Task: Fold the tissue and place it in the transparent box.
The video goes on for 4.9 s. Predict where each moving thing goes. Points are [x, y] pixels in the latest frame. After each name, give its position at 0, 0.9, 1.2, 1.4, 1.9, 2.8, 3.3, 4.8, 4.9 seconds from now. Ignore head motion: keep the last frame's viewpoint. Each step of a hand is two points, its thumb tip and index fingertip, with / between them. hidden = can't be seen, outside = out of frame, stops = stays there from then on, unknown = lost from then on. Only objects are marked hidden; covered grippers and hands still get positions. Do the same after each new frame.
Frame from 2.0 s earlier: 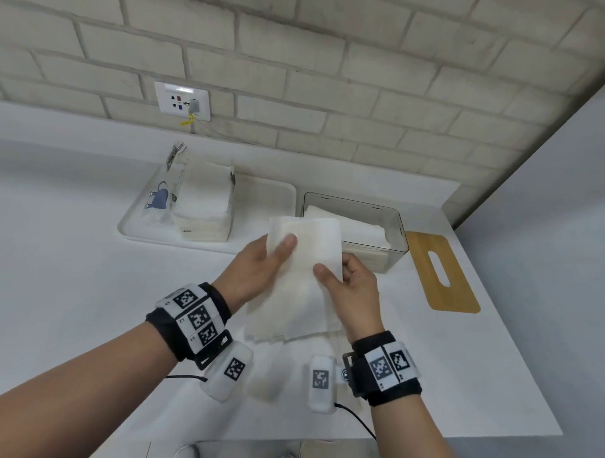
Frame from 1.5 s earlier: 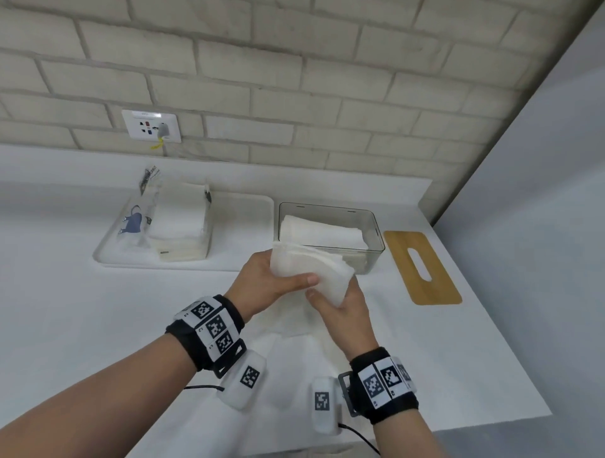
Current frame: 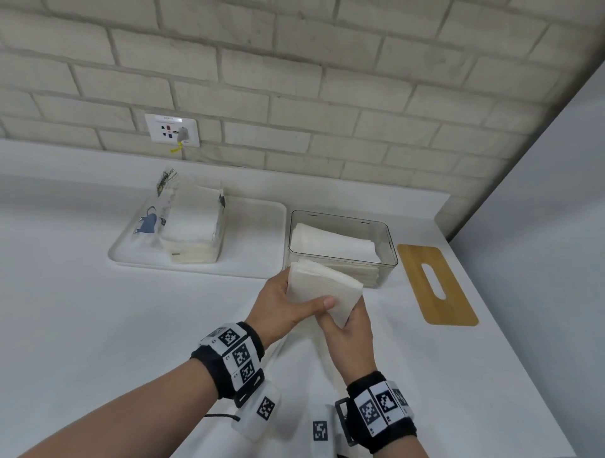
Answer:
white folded tissues: [323, 291] [324, 288] [327, 287] [324, 289] [219, 265] [263, 306] [304, 274] [302, 302] [302, 304]
left hand: [331, 299]/[320, 275] [319, 292]/[317, 279] [320, 298]/[320, 297] [321, 307]/[316, 310] [215, 254]/[217, 263] [240, 264]/[258, 273] [294, 278]/[298, 272] [307, 309]/[301, 292] [307, 310]/[303, 295]
right hand: [320, 303]/[332, 283] [320, 304]/[328, 284] [323, 306]/[333, 287] [322, 311]/[324, 294] [283, 295]/[289, 294] [284, 261]/[296, 241] [310, 281]/[331, 247] [309, 323]/[313, 298] [307, 323]/[307, 298]

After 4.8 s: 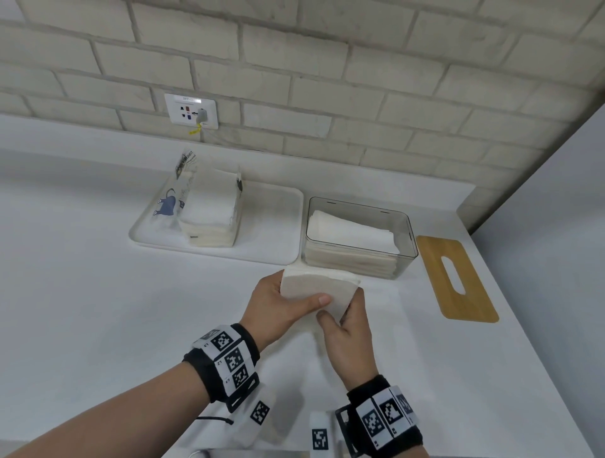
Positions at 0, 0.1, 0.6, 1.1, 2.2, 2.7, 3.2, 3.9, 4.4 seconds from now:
white folded tissues: [320, 291] [319, 292] [318, 292] [304, 292] [288, 309] [284, 306] [437, 251] [382, 199] [352, 230]
left hand: [324, 297]/[319, 281] [324, 299]/[320, 283] [324, 299]/[322, 282] [293, 290]/[292, 255] [258, 302]/[259, 294] [259, 302]/[265, 298] [354, 299]/[350, 289] [316, 321]/[308, 286] [285, 308]/[287, 286]
right hand: [325, 312]/[331, 287] [323, 312]/[325, 287] [332, 308]/[336, 291] [337, 307]/[327, 293] [333, 320]/[327, 310] [308, 317]/[310, 283] [460, 250]/[458, 246] [403, 192]/[395, 181] [367, 218]/[360, 203]

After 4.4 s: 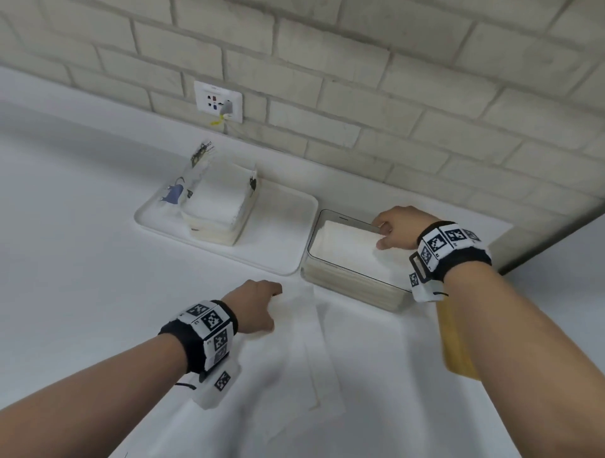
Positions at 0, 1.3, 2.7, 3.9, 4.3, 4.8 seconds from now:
white folded tissues: [298, 359] [339, 311] [357, 292] [334, 302] [321, 291] [311, 316]
left hand: [270, 324]/[279, 300] [303, 264]/[323, 283] [282, 238]/[299, 256] [303, 268]/[317, 278] [315, 289]/[321, 279] [312, 320]/[311, 301]
right hand: [378, 243]/[374, 224] [374, 307]/[382, 295] [408, 313]/[412, 290] [377, 277]/[369, 280] [337, 282]/[361, 262] [317, 334]/[328, 314]

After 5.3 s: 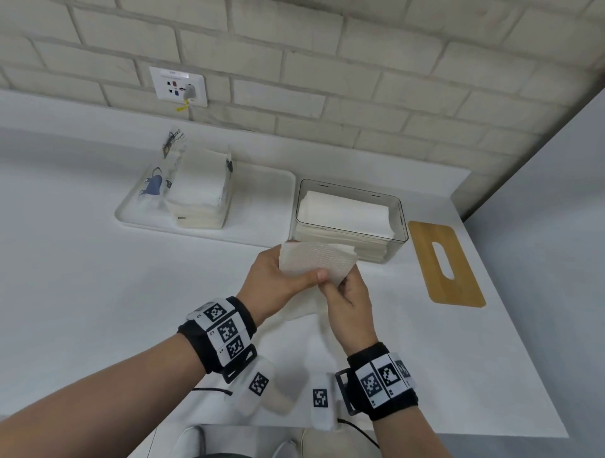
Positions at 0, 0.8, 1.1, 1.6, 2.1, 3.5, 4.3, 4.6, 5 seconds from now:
white folded tissues: [314, 272] [314, 268] [311, 276] [308, 287] [308, 300] [309, 256] [304, 256] [309, 259] [309, 264]
left hand: [322, 273]/[314, 256] [317, 272]/[314, 255] [298, 274]/[305, 252] [278, 289]/[279, 283] [279, 293]/[282, 287] [302, 263]/[304, 259] [306, 266]/[307, 260] [303, 264]/[307, 253] [301, 253]/[310, 249]
right hand: [321, 273]/[326, 254] [326, 288]/[326, 270] [342, 284]/[331, 268] [348, 303]/[354, 300] [344, 310]/[344, 294] [323, 269]/[323, 252] [310, 277]/[315, 258] [313, 278]/[322, 262] [320, 278]/[328, 263]

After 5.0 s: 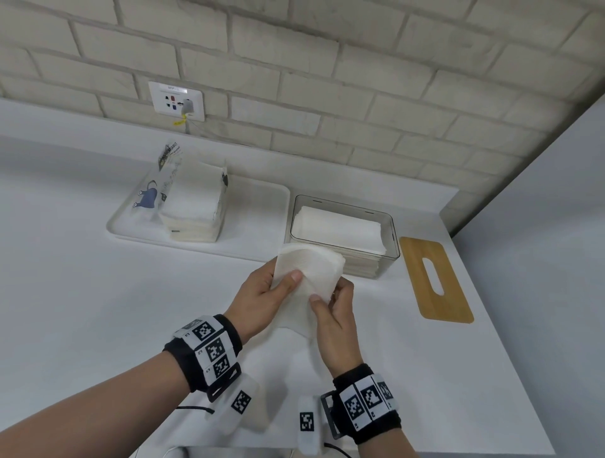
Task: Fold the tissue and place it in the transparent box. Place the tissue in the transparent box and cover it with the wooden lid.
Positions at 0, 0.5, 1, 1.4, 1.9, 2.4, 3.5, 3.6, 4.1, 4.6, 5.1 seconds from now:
white folded tissues: [304, 283] [395, 202] [337, 213] [325, 213] [219, 303] stops
thick stack of white tissues: [194, 193] [194, 193] [194, 193] [194, 193] [194, 193] [194, 193] [196, 189] [197, 189] [210, 188] [196, 162] [178, 118]
transparent box: [343, 236] [343, 236] [343, 236] [343, 236] [344, 232] [300, 275] [240, 312] stops
left hand: [296, 270]/[305, 266] [298, 243]/[300, 230] [297, 242]/[298, 242] [298, 241]/[299, 242] [299, 246]/[299, 242] [233, 298]/[231, 298] [175, 191]/[173, 196] [178, 192]/[174, 196] [196, 195]/[180, 185] [185, 157]/[182, 159] [158, 138]/[165, 111]
right hand: [314, 295]/[323, 280] [405, 211]/[402, 207] [342, 216]/[336, 209] [333, 224]/[327, 211] [387, 236]/[397, 228] [363, 298]/[358, 290] [232, 311]/[243, 307] [237, 307]/[239, 312] [242, 317]/[243, 299] [240, 325]/[239, 327] [239, 314]/[246, 299]

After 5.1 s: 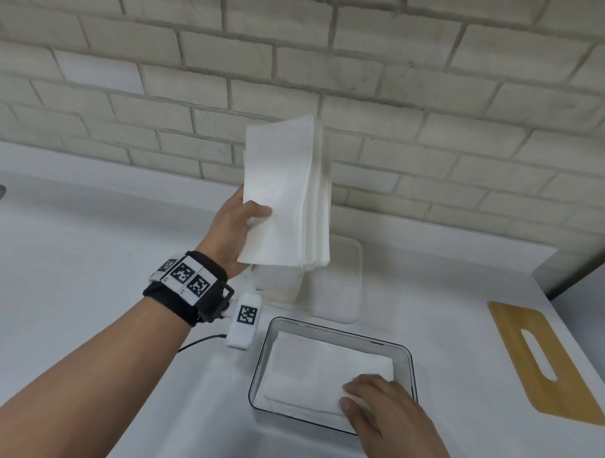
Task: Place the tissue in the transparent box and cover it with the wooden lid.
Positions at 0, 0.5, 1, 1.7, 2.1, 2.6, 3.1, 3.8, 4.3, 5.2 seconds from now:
thick stack of white tissues: [285, 193] [366, 293] [362, 311] [348, 334] [374, 322] [339, 374] [331, 380] [331, 379] [329, 380] [323, 377]
left hand: [270, 213]/[277, 188] [339, 302]/[347, 265] [346, 321]/[341, 279] [335, 347]/[336, 307] [362, 325]/[364, 298] [322, 348]/[321, 338] [306, 365]/[312, 337] [302, 411]/[316, 365] [293, 394]/[302, 377] [271, 255]/[270, 260]
right hand: [345, 401]/[337, 372] [382, 310]/[399, 276] [370, 342]/[380, 304] [350, 360]/[360, 327] [400, 337]/[463, 257] [385, 380]/[400, 341] [377, 384]/[396, 333] [359, 425]/[347, 373] [355, 400]/[351, 395] [348, 400]/[345, 399]

